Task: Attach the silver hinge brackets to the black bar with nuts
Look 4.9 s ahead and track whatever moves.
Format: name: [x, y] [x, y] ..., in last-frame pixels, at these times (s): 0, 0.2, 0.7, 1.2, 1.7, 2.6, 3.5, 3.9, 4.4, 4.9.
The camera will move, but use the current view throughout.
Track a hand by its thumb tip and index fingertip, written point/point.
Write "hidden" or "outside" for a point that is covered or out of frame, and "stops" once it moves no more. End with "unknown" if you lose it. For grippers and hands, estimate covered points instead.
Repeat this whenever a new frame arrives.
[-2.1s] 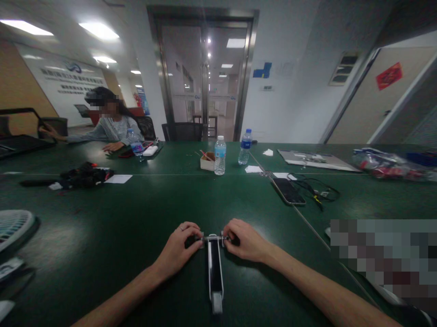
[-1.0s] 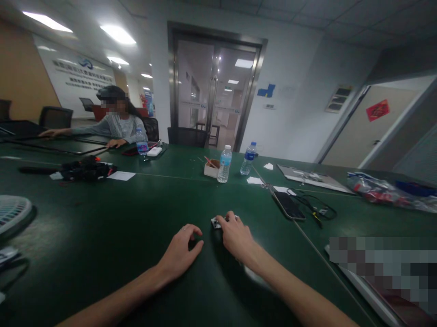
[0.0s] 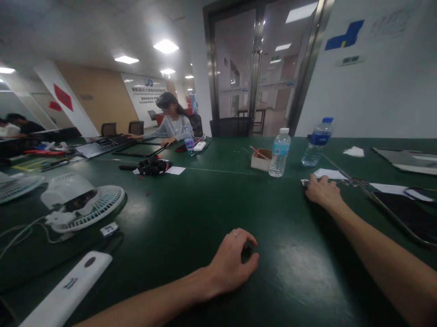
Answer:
right hand: [310, 187]/[311, 181] [311, 184]/[310, 181] [312, 183]/[309, 180] [312, 182]/[309, 180] [313, 182]/[309, 178] [315, 182]/[310, 177] [313, 186]/[304, 181] [316, 180]/[329, 178] [311, 184]/[327, 183] [312, 182]/[334, 182]

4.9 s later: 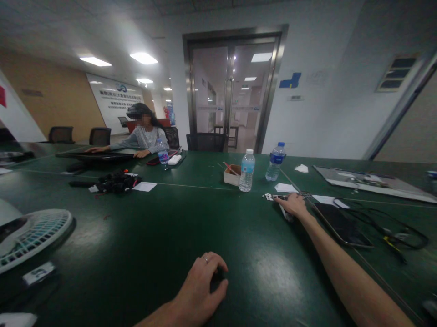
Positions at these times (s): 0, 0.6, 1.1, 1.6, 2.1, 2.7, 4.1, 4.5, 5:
black bar with silver frame: [284, 211] [287, 213] [286, 211] [286, 207] [286, 207] [286, 207] [276, 204] [279, 206] [281, 206]
right hand: [276, 197]/[292, 196] [277, 198]/[293, 196] [276, 197]/[292, 197] [296, 207]/[295, 208] [292, 201]/[287, 202] [262, 198]/[258, 196] [272, 204]/[276, 204] [277, 206]/[283, 207] [277, 206]/[282, 206]

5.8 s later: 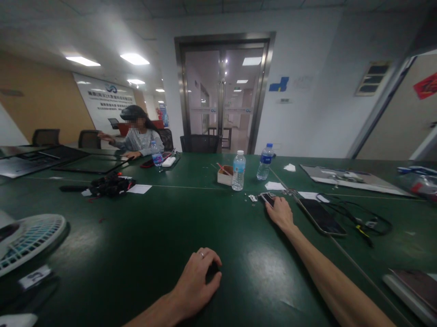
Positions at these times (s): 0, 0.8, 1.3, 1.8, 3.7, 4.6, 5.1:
black bar with silver frame: [271, 201] [270, 200] [273, 202] [273, 201] [281, 202] [259, 248] [233, 305]
left hand: [216, 274]/[221, 269] [218, 273]/[222, 269] [216, 273]/[221, 269] [217, 273]/[222, 270] [217, 273]/[221, 269] [217, 267]/[222, 261] [220, 274]/[228, 276]
right hand: [268, 202]/[272, 200] [270, 203]/[270, 198] [269, 202]/[273, 203] [270, 203]/[274, 202] [280, 197]/[280, 203] unknown

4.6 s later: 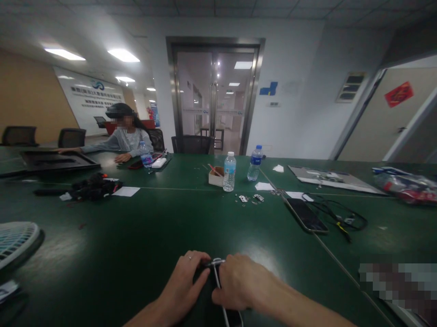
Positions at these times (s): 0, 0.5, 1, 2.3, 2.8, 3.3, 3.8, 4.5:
black bar with silver frame: [248, 250] [221, 309] [222, 304] [221, 326] [221, 322] [220, 309] [220, 313] [220, 317]
bunch of silver hinge brackets: [249, 198] [249, 198] [242, 199] [244, 238] [247, 232] stops
left hand: [206, 271]/[211, 265] [209, 279]/[216, 280] [210, 283]/[217, 284] [211, 284]/[218, 284] [211, 284]/[219, 283] [209, 284]/[216, 284] stops

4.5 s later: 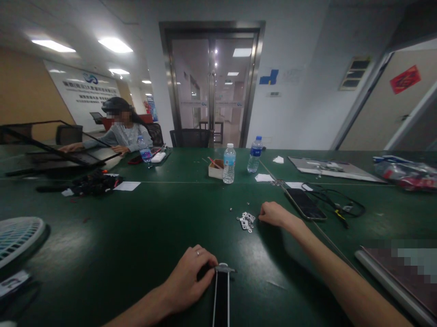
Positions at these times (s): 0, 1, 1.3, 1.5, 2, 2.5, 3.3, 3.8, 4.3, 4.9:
black bar with silver frame: [221, 299] [220, 303] [219, 303] [219, 303] [219, 305] [222, 304] [221, 297] [221, 286] [221, 289] [220, 291]
bunch of silver hinge brackets: [247, 221] [247, 221] [247, 221] [247, 221] [247, 221] [247, 221] [247, 217] [265, 208] stops
small silver nut: hidden [230, 256] [232, 265] [232, 265] [229, 265] hidden hidden hidden hidden hidden
right hand: [262, 218]/[262, 221] [239, 266]/[236, 262] [239, 271]/[236, 267] [238, 275]/[235, 266] [235, 272]/[231, 265] [235, 255]/[233, 244] [248, 214]/[248, 216] [270, 205]/[270, 208] [250, 224]/[246, 223] [251, 223]/[249, 224]

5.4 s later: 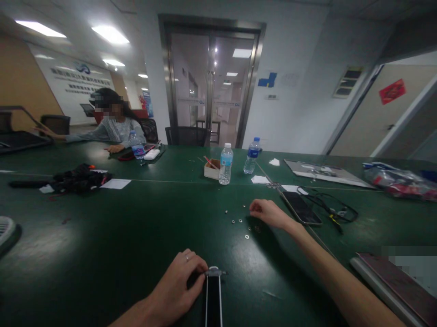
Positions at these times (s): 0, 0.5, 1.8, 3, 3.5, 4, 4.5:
black bar with silver frame: [214, 301] [213, 291] [213, 296] [214, 301] [214, 301] [213, 300] [213, 295]
right hand: [251, 213]/[250, 212] [246, 205]/[244, 205] [246, 209]/[243, 208] stops

